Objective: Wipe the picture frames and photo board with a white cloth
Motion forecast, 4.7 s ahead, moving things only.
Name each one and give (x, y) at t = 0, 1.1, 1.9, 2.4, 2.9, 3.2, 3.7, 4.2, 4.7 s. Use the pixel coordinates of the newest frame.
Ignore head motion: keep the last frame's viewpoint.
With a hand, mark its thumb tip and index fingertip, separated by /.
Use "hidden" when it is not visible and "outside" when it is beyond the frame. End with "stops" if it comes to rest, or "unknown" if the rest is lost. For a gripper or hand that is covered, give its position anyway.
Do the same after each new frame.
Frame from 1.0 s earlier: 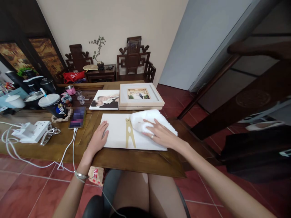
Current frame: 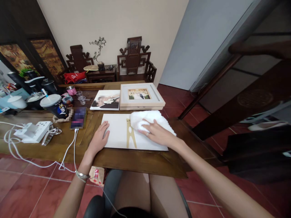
white cloth: (151, 124) hidden (156, 119) (113, 114) (156, 121) (158, 139) (142, 120) (143, 143) (130, 126)

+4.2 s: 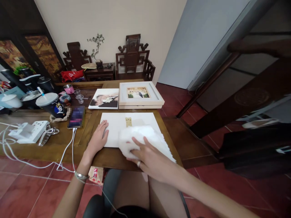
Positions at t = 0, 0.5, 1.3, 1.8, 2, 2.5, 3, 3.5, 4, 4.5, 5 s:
white cloth: (142, 142) (130, 125) (116, 121) (130, 127) (122, 117) (134, 115) (162, 115) (149, 117) (161, 147) (129, 112) (127, 114)
left hand: (108, 130)/(109, 124) (108, 129)/(109, 122) (94, 122)/(98, 115) (107, 128)/(109, 123) stops
right hand: (136, 159)/(129, 161) (119, 138)/(116, 135) (106, 133)/(104, 130) (119, 135)/(119, 135) (108, 120)/(111, 120) (123, 112)/(123, 111) (172, 126)/(154, 125) (153, 126)/(139, 124) (178, 167)/(152, 165) (131, 115)/(123, 116) (127, 113)/(118, 114)

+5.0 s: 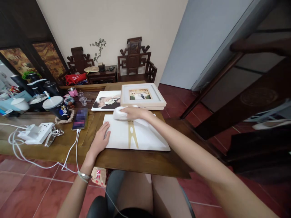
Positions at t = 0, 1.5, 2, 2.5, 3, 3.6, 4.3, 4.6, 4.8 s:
white cloth: (129, 115) (165, 149) (151, 118) (157, 141) (139, 127) (136, 119) (137, 142) (128, 120) (128, 126)
right hand: (129, 115)/(121, 116) (181, 170)/(160, 170) (154, 128)/(141, 125) (176, 157)/(154, 154) (138, 143)/(127, 140) (134, 130)/(124, 125) (136, 162)/(125, 160) (119, 131)/(116, 126) (121, 143)/(115, 137)

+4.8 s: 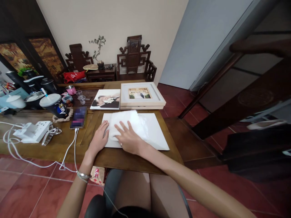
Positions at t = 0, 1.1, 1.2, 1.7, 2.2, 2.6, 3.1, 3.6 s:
white cloth: (128, 125) (125, 141) (131, 140) (119, 115) (149, 124) (162, 136) (156, 131) (158, 134)
left hand: (109, 130)/(111, 123) (104, 124)/(105, 118) (108, 127)/(109, 121) (109, 129)/(110, 123) (109, 129)/(110, 124) (109, 129)/(107, 121) (107, 129)/(102, 123) (102, 130)/(99, 123)
right hand: (120, 142)/(114, 136) (117, 161)/(112, 158) (123, 156)/(120, 157) (107, 120)/(106, 119) (142, 132)/(136, 131) (158, 148)/(153, 148) (150, 143)/(145, 144) (156, 148)/(146, 147)

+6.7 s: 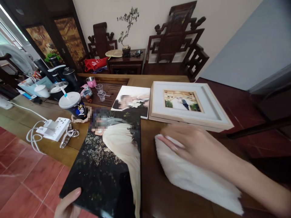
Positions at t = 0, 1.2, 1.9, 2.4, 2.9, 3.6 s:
white cloth: (193, 173) (196, 165) stops
large photo board with dark front and white back: (109, 157) (119, 131) (126, 117) (128, 116) (130, 113) (129, 111)
small white couple photo board: (132, 101) (129, 89) (134, 100) (134, 98) stops
left hand: (75, 186)/(74, 182) (99, 140)/(97, 132) (120, 117)/(124, 125) (123, 112)/(124, 117) (123, 109)/(123, 111) (126, 106)/(124, 109)
right hand: (159, 137)/(162, 141) (137, 95)/(137, 96) (136, 112)/(132, 112) (135, 113)/(133, 113) (165, 103)/(157, 102) (196, 122)/(186, 112)

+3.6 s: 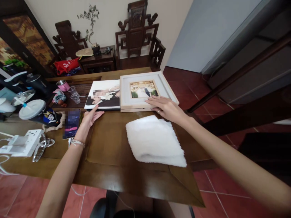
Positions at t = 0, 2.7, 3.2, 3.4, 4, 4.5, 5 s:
white cloth: (154, 141) (165, 145) (175, 157) (172, 152) (170, 161) (181, 146) (178, 148)
light wooden frame with wedding photo: (145, 90) hidden hidden hidden (107, 147) (123, 142) (130, 143)
right hand: (154, 107)/(146, 101) (160, 143)/(170, 138) (187, 163)/(188, 152) (188, 143)/(185, 143) (167, 164)/(164, 151) (178, 148)/(167, 136) (174, 153)/(164, 143)

